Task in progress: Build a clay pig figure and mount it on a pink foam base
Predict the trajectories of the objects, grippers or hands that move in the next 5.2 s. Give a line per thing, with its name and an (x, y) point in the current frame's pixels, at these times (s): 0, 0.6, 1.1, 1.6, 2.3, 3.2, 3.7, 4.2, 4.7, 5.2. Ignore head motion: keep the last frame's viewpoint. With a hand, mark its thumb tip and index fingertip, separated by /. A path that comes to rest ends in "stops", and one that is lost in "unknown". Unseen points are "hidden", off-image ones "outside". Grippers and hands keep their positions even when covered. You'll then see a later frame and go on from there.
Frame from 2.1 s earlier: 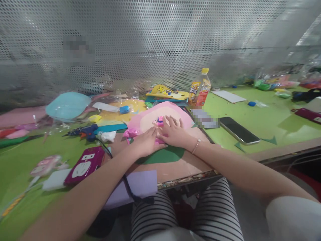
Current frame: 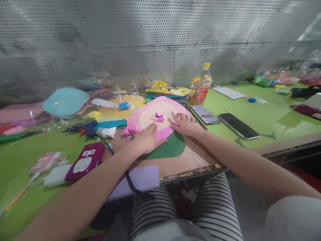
right hand: (170, 126)/(171, 113) (173, 120)/(175, 109) (169, 125)/(173, 110) (172, 121)/(176, 108) (170, 130)/(173, 109) (168, 128)/(171, 111) (167, 126)/(169, 110) (169, 123)/(171, 110) (172, 118)/(174, 109) (169, 121)/(171, 109)

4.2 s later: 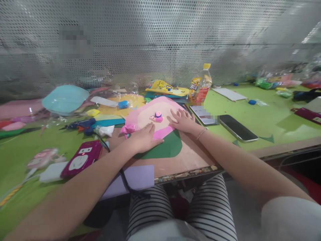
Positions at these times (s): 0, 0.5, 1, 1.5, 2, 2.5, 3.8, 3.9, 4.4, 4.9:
right hand: (168, 123)/(170, 110) (171, 118)/(173, 109) (167, 121)/(169, 109) (171, 119)/(173, 108) (167, 122)/(173, 107) (170, 119)/(174, 107) (163, 124)/(166, 110) (164, 123)/(166, 110) (172, 117)/(174, 106) (168, 125)/(172, 111)

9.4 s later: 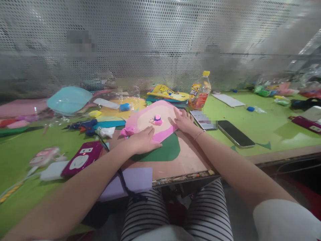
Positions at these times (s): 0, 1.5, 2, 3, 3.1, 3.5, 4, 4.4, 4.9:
pink foam base with clay pig: (157, 121) hidden (158, 129) stops
pink clay in plastic wrap: (127, 132) (129, 127) (153, 128) (158, 131) (158, 131) (161, 135) (159, 132) (157, 130) (118, 127)
left hand: (162, 146)/(154, 129) (130, 134)/(135, 128) (152, 133)/(153, 130) (160, 134)/(158, 133) (159, 134)/(158, 132) (162, 139)/(162, 132) (166, 135)/(163, 131) (159, 133)/(157, 131) (148, 132)/(145, 120)

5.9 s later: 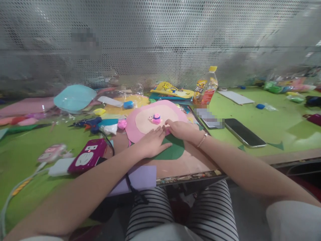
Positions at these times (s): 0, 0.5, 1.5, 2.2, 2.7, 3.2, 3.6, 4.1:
right hand: (169, 129)/(168, 126) (171, 129)/(167, 123) (177, 119)/(177, 117) (173, 122)/(173, 111) (168, 124)/(171, 112) (175, 121)/(176, 111) (177, 118)/(178, 108) (174, 123)/(175, 112)

